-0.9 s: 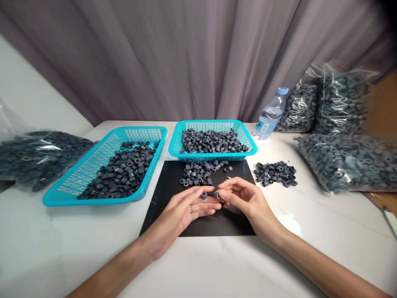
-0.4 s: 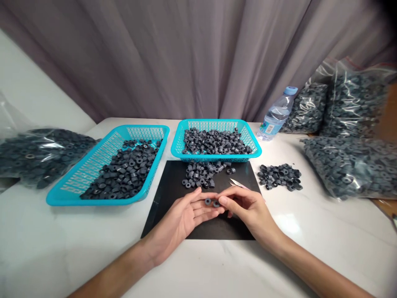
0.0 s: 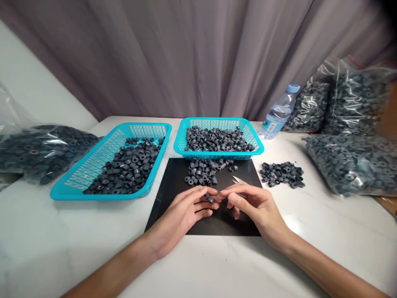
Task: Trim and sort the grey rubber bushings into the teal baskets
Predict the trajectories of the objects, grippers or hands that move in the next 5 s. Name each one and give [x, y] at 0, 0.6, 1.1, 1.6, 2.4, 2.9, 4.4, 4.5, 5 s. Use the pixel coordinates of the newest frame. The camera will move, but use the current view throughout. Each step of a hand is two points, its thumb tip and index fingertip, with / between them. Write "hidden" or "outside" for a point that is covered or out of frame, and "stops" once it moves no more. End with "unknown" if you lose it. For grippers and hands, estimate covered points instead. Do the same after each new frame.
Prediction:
grey rubber bushing: [207, 197] [201, 213] hidden hidden hidden hidden hidden hidden hidden
grey rubber bushing: [212, 200] [202, 206] hidden hidden hidden hidden hidden hidden hidden
grey rubber bushing: hidden hidden [187, 181] [187, 181] [186, 184] [187, 193] [184, 197] [177, 190] hidden
grey rubber bushing: hidden hidden [216, 184] [219, 190] [223, 190] [224, 191] [223, 193] [223, 193] [227, 192]
left hand: [207, 189]/[217, 192] [202, 185]/[218, 197] [121, 149]/[122, 148] [191, 188]/[193, 174] [188, 188]/[194, 186] [186, 181]/[193, 184] [173, 169]/[200, 175] [164, 164]/[190, 166] [117, 145]/[121, 138]
right hand: [230, 197]/[222, 197] [225, 197]/[212, 188] [224, 195]/[216, 193] [226, 191]/[228, 193] [227, 193]/[227, 187] [227, 195]/[226, 188] [231, 193]/[225, 189] [230, 192]/[225, 189] [227, 192]/[227, 196]

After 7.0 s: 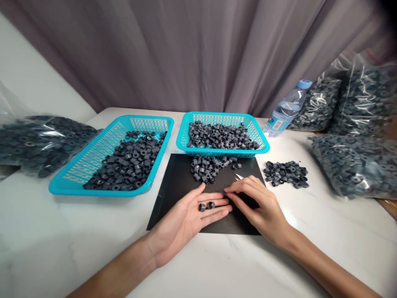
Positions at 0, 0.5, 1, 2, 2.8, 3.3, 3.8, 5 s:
grey rubber bushing: [202, 208] [202, 209] [190, 198] hidden hidden hidden hidden hidden
grey rubber bushing: [211, 205] [211, 207] [200, 195] hidden hidden hidden hidden hidden
grey rubber bushing: [226, 195] [219, 206] [207, 194] hidden hidden hidden hidden hidden
grey rubber bushing: hidden hidden hidden [217, 200] [206, 195] hidden hidden hidden
grey rubber bushing: hidden hidden hidden hidden hidden [230, 186] [229, 181] [227, 196]
left hand: [205, 183]/[225, 194] [207, 189]/[226, 198] [198, 181]/[214, 185] [216, 183]/[235, 195] [203, 179]/[219, 186] [105, 143]/[102, 137] unknown
right hand: [233, 195]/[227, 195] [246, 181]/[239, 177] [241, 178]/[235, 170] [230, 215]/[214, 209] [233, 189]/[223, 179] [233, 188]/[230, 185] [233, 188]/[232, 190] [233, 198]/[230, 193]

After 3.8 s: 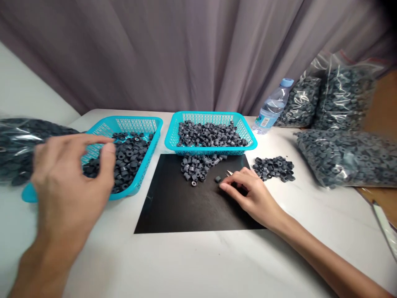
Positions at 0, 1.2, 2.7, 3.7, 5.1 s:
grey rubber bushing: [218, 180] [214, 195] [212, 192] hidden hidden
right hand: [222, 186]/[222, 189] [220, 196]/[217, 191] [232, 174]/[224, 161] [225, 175]/[219, 170] [226, 164]/[222, 162]

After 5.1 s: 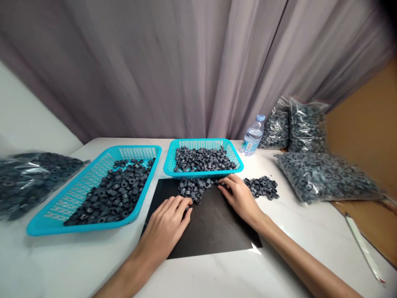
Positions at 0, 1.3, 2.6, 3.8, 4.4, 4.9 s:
left hand: [187, 208]/[192, 207] [198, 223]/[203, 209] [201, 222]/[206, 209] [197, 212]/[203, 213] stops
right hand: [221, 186]/[218, 185] [223, 198]/[219, 198] [209, 223]/[206, 225] [211, 227]/[201, 223] [208, 216]/[203, 218] [207, 217]/[204, 215]

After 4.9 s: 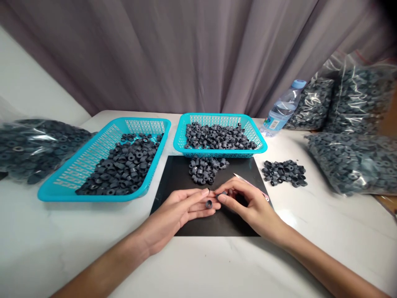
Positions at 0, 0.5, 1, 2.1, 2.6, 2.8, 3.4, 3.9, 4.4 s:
grey rubber bushing: [220, 196] [221, 199] [220, 196] [216, 201] [183, 174] hidden hidden hidden hidden
left hand: [207, 190]/[213, 195] [208, 191]/[215, 194] [208, 190]/[215, 194] [217, 200]/[220, 199] [185, 172]/[187, 174] [118, 144]/[117, 146] [170, 163]/[173, 160] [206, 197]/[212, 182] [212, 195]/[211, 190]
right hand: [220, 197]/[216, 195] [218, 208]/[219, 197] [226, 195]/[219, 193] [226, 204]/[221, 190] [231, 186]/[221, 178] [239, 180]/[226, 176] [223, 168]/[218, 163] [210, 192]/[209, 190] [215, 195]/[212, 190]

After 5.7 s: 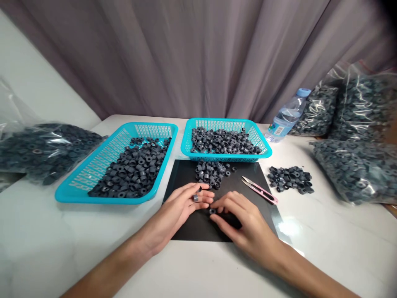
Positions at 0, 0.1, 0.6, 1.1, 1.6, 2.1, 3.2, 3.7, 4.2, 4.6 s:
grey rubber bushing: [196, 199] [195, 199] [197, 202] [200, 205] [198, 205] [159, 171] hidden hidden hidden hidden
grey rubber bushing: [200, 190] [199, 190] [204, 194] [206, 200] [204, 200] [165, 166] hidden hidden hidden hidden
grey rubber bushing: [212, 211] [216, 204] [224, 192] [219, 203] [218, 202] [177, 164] hidden hidden hidden hidden
grey rubber bushing: hidden hidden hidden hidden hidden hidden hidden [205, 218] [204, 225] [204, 228]
left hand: [200, 184]/[209, 187] [199, 182]/[210, 187] [212, 197]/[215, 192] [206, 201]/[222, 198] [205, 187]/[219, 194] [167, 158]/[179, 160] [212, 188]/[231, 197] [211, 190]/[227, 201] [213, 191]/[231, 203] [217, 195]/[234, 205]
right hand: [215, 216]/[212, 214] [220, 210]/[219, 209] [232, 198]/[228, 196] [225, 208]/[221, 207] [230, 198]/[222, 190] [237, 181]/[228, 169] [218, 212]/[211, 211] [216, 221]/[210, 223] [215, 224]/[207, 223] [218, 215]/[210, 216]

